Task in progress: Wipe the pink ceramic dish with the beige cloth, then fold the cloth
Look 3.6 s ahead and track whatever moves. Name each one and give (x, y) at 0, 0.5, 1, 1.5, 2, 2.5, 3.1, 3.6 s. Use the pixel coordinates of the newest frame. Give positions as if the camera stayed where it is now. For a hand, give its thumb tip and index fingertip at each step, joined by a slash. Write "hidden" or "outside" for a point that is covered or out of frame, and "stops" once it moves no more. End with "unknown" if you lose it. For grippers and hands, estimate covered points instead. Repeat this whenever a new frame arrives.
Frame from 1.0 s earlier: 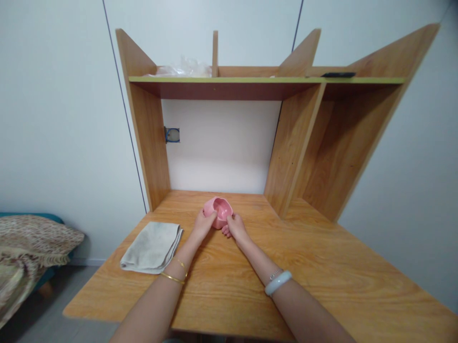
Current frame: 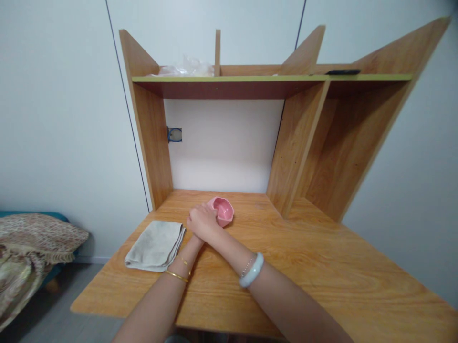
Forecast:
beige cloth: (156, 246) (155, 246) (195, 181) (255, 209) (253, 210) (258, 220) stops
right hand: (190, 219)/(189, 221) (196, 214)/(191, 215) (203, 177)/(206, 180) (262, 202)/(264, 209) (262, 198)/(259, 203) (270, 214)/(266, 209) (262, 227)/(258, 229) (265, 229)/(259, 229)

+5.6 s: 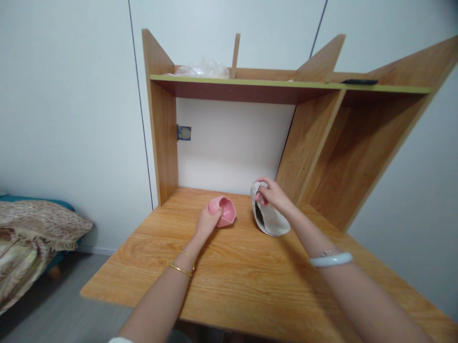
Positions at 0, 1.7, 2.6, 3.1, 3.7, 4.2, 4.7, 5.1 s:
pink ceramic dish: (224, 211) (222, 210) (229, 213) (233, 211) (237, 209) (236, 214) (234, 212) (238, 208)
beige cloth: hidden (254, 218) (258, 217) (260, 222) (262, 231) (257, 231) stops
left hand: (220, 209)/(216, 206) (224, 211)/(218, 205) (232, 218)/(226, 206) (235, 212)/(222, 198) (245, 225)/(233, 205) (240, 226)/(229, 204) (239, 217)/(223, 197) (246, 226)/(233, 203)

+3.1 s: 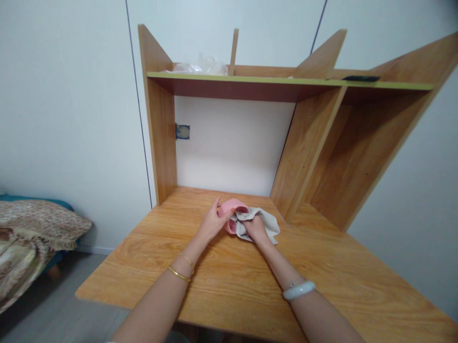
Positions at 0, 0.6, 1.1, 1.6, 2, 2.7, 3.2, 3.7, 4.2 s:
pink ceramic dish: (232, 211) (236, 209) (235, 214) (233, 212) (237, 207) (236, 213) (239, 207) (233, 212) (240, 204)
beige cloth: (259, 222) (261, 231) (256, 231) (255, 229) (257, 231) (256, 231) (258, 233) (251, 236) (254, 230)
left hand: (233, 212)/(221, 197) (244, 225)/(232, 205) (239, 226)/(228, 204) (237, 217)/(222, 197) (244, 226)/(232, 203) (240, 223)/(229, 202) (243, 224)/(234, 208) (235, 220)/(228, 209) (238, 216)/(223, 196)
right hand: (238, 215)/(239, 220) (238, 221)/(240, 224) (241, 217)/(241, 215) (241, 215)/(239, 214) (241, 215)/(240, 212) (247, 212)/(245, 214) (241, 214)/(241, 211) (240, 217)/(240, 218) (244, 211)/(243, 211)

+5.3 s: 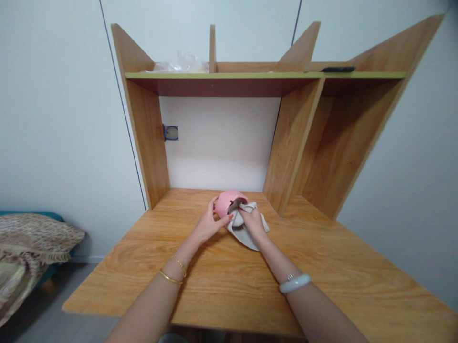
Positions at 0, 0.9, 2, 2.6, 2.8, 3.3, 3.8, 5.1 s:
pink ceramic dish: (230, 204) (224, 212) (226, 205) (225, 211) (225, 210) (230, 203) (227, 204) (226, 211)
beige cloth: (246, 227) (242, 236) (241, 231) (240, 237) (240, 237) (242, 233) stops
left hand: (231, 217)/(221, 197) (227, 216)/(218, 207) (231, 215)/(221, 200) (228, 219)/(220, 203) (229, 217)/(219, 201) (234, 217)/(225, 200) (230, 217)/(220, 204) (229, 218)/(220, 205)
right hand: (238, 208)/(238, 209) (233, 216)/(233, 216) (233, 214)/(232, 216) (232, 217)/(233, 218) (233, 214)/(234, 215) (233, 211)/(232, 212) (233, 214)/(234, 213) (238, 214)/(237, 212)

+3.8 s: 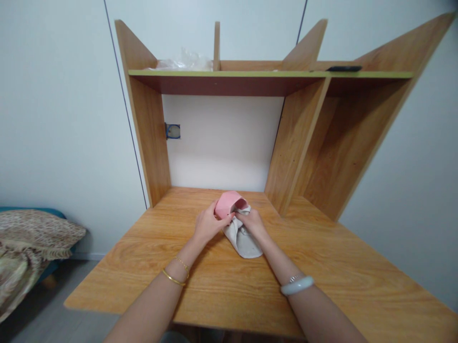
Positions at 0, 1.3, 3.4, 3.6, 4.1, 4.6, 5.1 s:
pink ceramic dish: (229, 204) (228, 211) (234, 199) (233, 201) (229, 207) (228, 210) (238, 199)
right hand: (234, 214)/(235, 213) (240, 214)/(239, 212) (239, 205)/(240, 209) (236, 208)/(239, 213) (235, 213)/(236, 211) (235, 213)/(235, 214) (241, 206)/(241, 211)

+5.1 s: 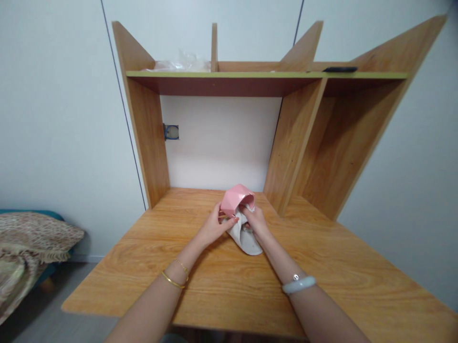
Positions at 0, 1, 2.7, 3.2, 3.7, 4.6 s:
pink ceramic dish: (236, 199) (228, 211) (229, 206) (227, 208) (225, 211) (227, 215)
left hand: (237, 219)/(229, 202) (230, 222)/(225, 206) (233, 219)/(222, 198) (230, 218)/(220, 201) (226, 220)/(218, 204) (232, 223)/(223, 208)
right hand: (239, 206)/(239, 211) (238, 211)/(240, 211) (232, 215)/(232, 214) (233, 212)/(235, 213) (237, 212)/(238, 209) (236, 219)/(234, 217)

